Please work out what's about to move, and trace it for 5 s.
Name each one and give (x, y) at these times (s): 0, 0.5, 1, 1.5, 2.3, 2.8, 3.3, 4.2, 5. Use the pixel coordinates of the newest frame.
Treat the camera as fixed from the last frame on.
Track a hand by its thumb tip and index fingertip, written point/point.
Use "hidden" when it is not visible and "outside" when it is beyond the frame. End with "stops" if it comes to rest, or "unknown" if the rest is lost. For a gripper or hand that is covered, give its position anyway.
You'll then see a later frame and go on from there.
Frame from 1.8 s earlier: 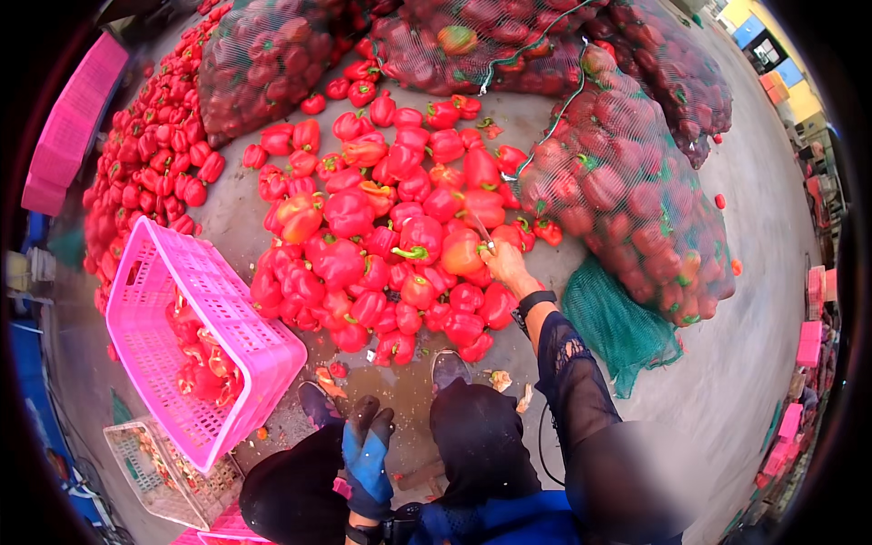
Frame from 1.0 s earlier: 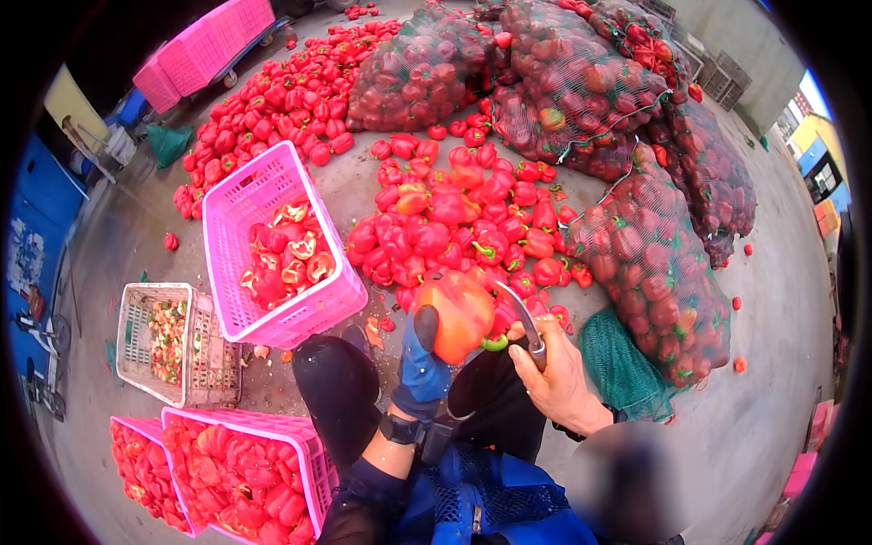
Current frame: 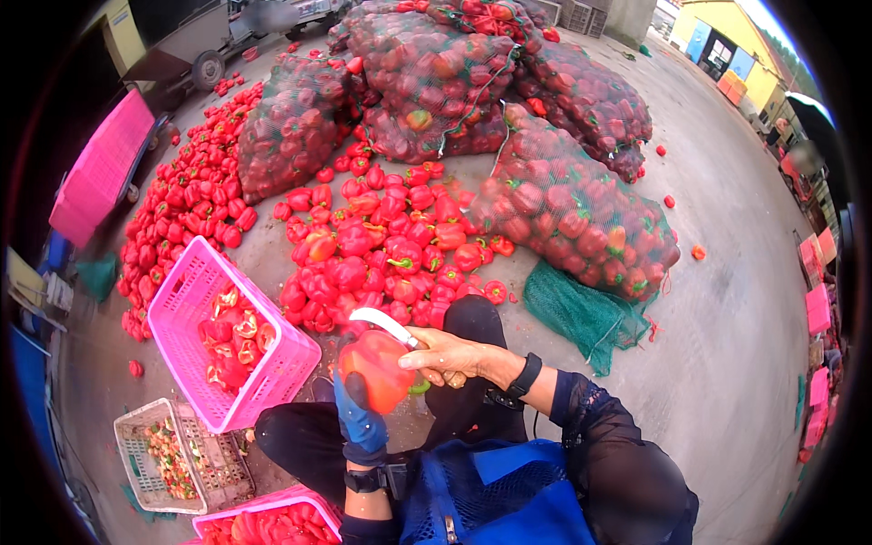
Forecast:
curved knife with wooden handle: (405, 337) (406, 355) (412, 323) (297, 376) (356, 380) (373, 355) (428, 272) (204, 300) (498, 293)
orange-red bell pepper: (376, 371) (380, 381) (343, 396) (313, 402) (332, 407) (355, 411) (272, 417) (191, 319) hidden
left hand: (350, 377)/(358, 349) (384, 384)/(364, 367) (299, 404)/(323, 368) (277, 408)/(294, 377) (316, 415)/(326, 388) (346, 423)/(349, 397) (249, 414)/(263, 381) (168, 422)/(171, 397) (354, 365)/(371, 362)
right hand: (397, 361)/(391, 344) (398, 400)/(398, 353) (420, 322)/(405, 327) (332, 422)/(288, 380) (358, 412)/(344, 393) (368, 369)/(359, 364) (425, 280)/(402, 279) (201, 340)/(197, 286) (487, 301)/(500, 292)

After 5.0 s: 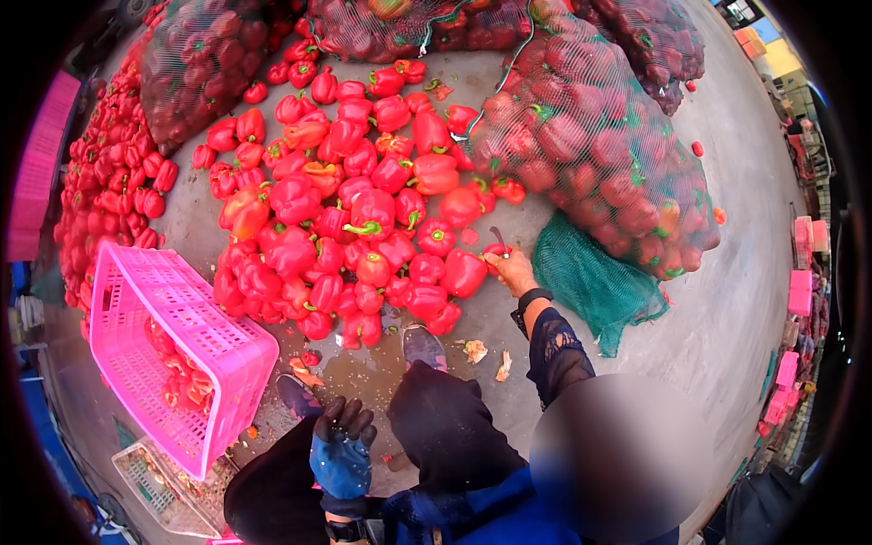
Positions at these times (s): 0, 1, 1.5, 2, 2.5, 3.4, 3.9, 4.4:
curved knife with wooden handle: (501, 248) (495, 270) (486, 243) (420, 398) (392, 473) (371, 501) (375, 457) outside
large red bell pepper: (463, 272) (466, 270) (439, 273) (320, 380) (257, 441) (352, 494) (323, 479) (340, 455)
left hand: (322, 420)/(342, 404) (331, 378)/(346, 363) (422, 293)/(392, 247) (335, 434)/(280, 381) (245, 510)/(237, 456) (373, 540)/(309, 514) (333, 543)/(258, 503) (316, 495)/(307, 461)
right hand: (487, 260)/(504, 246) (473, 268)/(484, 273) (463, 277)/(461, 231) (412, 428)/(417, 384) (393, 486)/(398, 467) (380, 536)/(331, 492) (362, 496)/(343, 454) outside/(197, 481)

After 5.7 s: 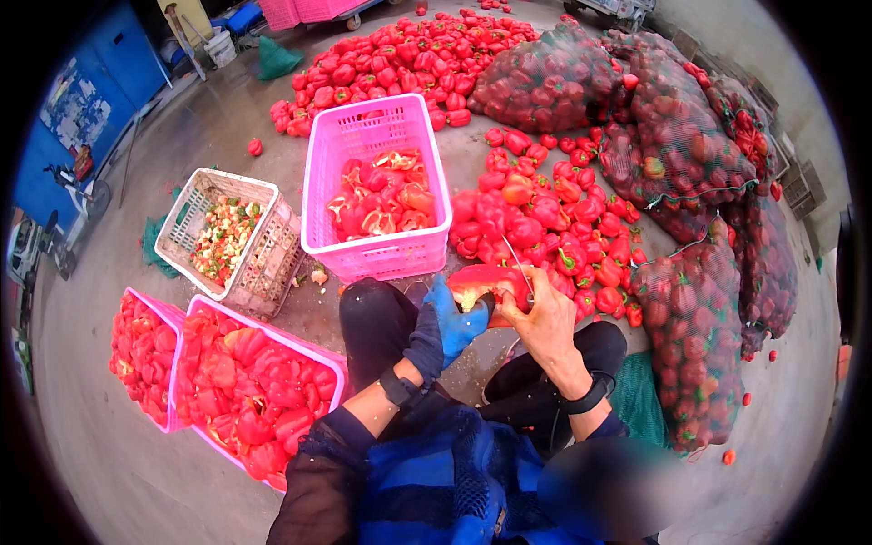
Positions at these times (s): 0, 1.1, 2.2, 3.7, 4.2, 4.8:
curved knife with wooden handle: (526, 283) (543, 95) (609, 351) (547, 316) (540, 340) (553, 330)
large red bell pepper: (488, 293) (455, 107) hidden hidden hidden hidden
small red bell pepper: hidden hidden (613, 340) (529, 315) (532, 350) (533, 332)
left hand: (485, 299)/(469, 280) (422, 300)/(453, 297) (538, 288)/(533, 287) (512, 336)/(512, 306) (523, 365)/(515, 325) (498, 345)/(489, 306)
right hand: (502, 295)/(521, 267) (510, 117)/(544, 92) (596, 349)/(608, 346) (521, 332)/(517, 301) (518, 361)/(516, 334) (522, 344)/(531, 325)

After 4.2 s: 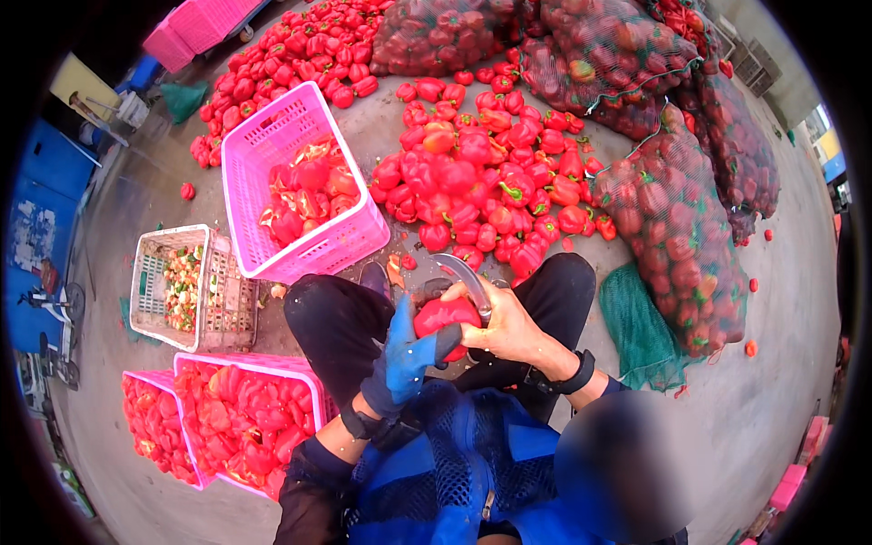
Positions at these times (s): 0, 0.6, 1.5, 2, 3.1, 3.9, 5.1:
curved knife with wooden handle: (480, 297) (499, 279) (512, 270) (390, 280) (613, 172) (539, 298) (466, 299)
small red bell pepper: (446, 324) (464, 296) (394, 321) (382, 321) (313, 194) hidden hidden
red bell pepper with green stem: (524, 264) (524, 264) (524, 264) (524, 264) (524, 264) (524, 264) (419, 296)
left hand: (459, 335)/(445, 289) (435, 315)/(416, 276) (379, 312)/(418, 294) (362, 291)/(411, 296) (327, 203)/(318, 180) (437, 292)/(433, 278) (396, 295)/(415, 262)
right hand: (460, 327)/(450, 298) (468, 304)/(473, 280) (501, 262)/(488, 261) (386, 313)/(372, 281) (577, 175)/(566, 173) (522, 288)/(530, 297) (458, 317)/(467, 304)

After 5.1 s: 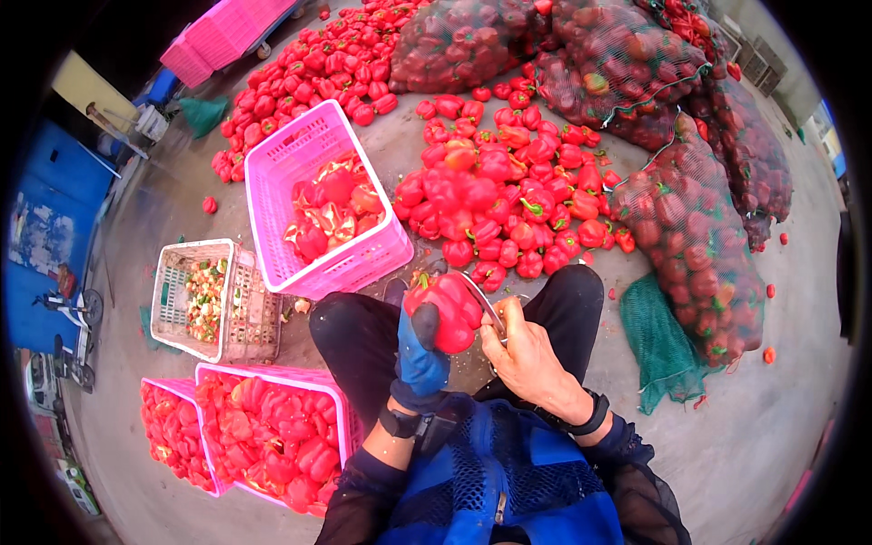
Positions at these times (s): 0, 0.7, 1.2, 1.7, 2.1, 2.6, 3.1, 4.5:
curved knife with wooden handle: (492, 313) (487, 300) (494, 312) (525, 299) (416, 263) (416, 282) (511, 207) (570, 290)
red bell pepper with green stem: (444, 311) (449, 312) (460, 327) (421, 324) (447, 328) (445, 310) (421, 290) hidden
left hand: (425, 310)/(442, 277) (427, 316)/(441, 287) (466, 344)/(457, 313) (404, 333)/(435, 310) (412, 331)/(438, 329) (413, 307)/(433, 303) (365, 283)/(401, 269) (425, 278)/(435, 276)
right hand: (484, 331)/(493, 318) (461, 322)/(461, 290) (474, 347)/(464, 309) (529, 297)/(506, 293) (413, 306)/(394, 257) (433, 298)/(428, 281) (486, 210)/(489, 212) (555, 281)/(559, 282)

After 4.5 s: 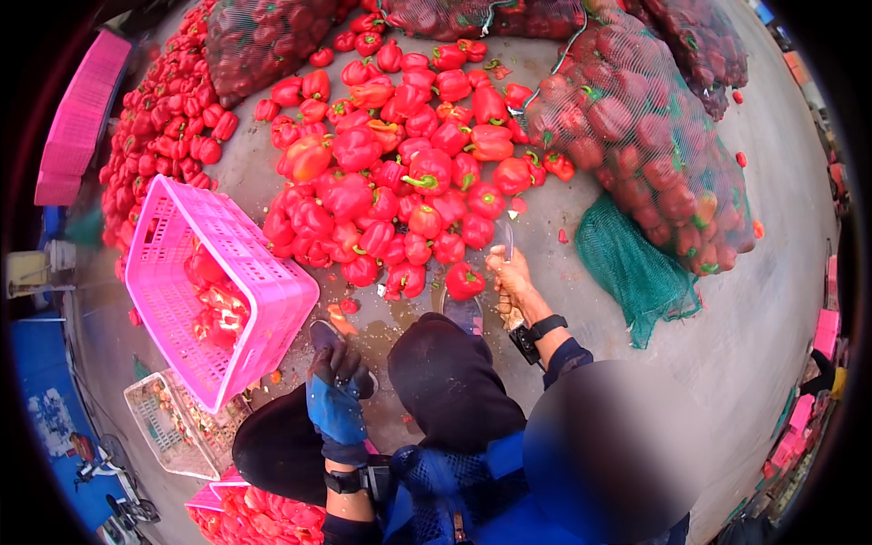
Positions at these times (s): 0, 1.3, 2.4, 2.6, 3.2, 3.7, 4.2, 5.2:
curved knife with wooden handle: (508, 259) (469, 254) (380, 436) (381, 410) (353, 382) (386, 360) (373, 207) (497, 251)
red bell pepper: (465, 281) (436, 282) (347, 441) (337, 431) (347, 391) (379, 363) hidden hidden
left hand: (320, 362)/(334, 341) (453, 310)/(406, 252) (357, 461)/(322, 419) (304, 455)/(302, 408) (329, 422)/(337, 392) (263, 434)/(318, 441) (188, 468)/(197, 433) (424, 283)/(414, 274)
right hand: (486, 257)/(493, 252) (467, 288)/(440, 240) (380, 493)/(343, 408) (364, 446)/(349, 399) (365, 409)/(335, 391) (364, 395)/(341, 315) (367, 252)/(371, 227) (483, 274)/(486, 255)

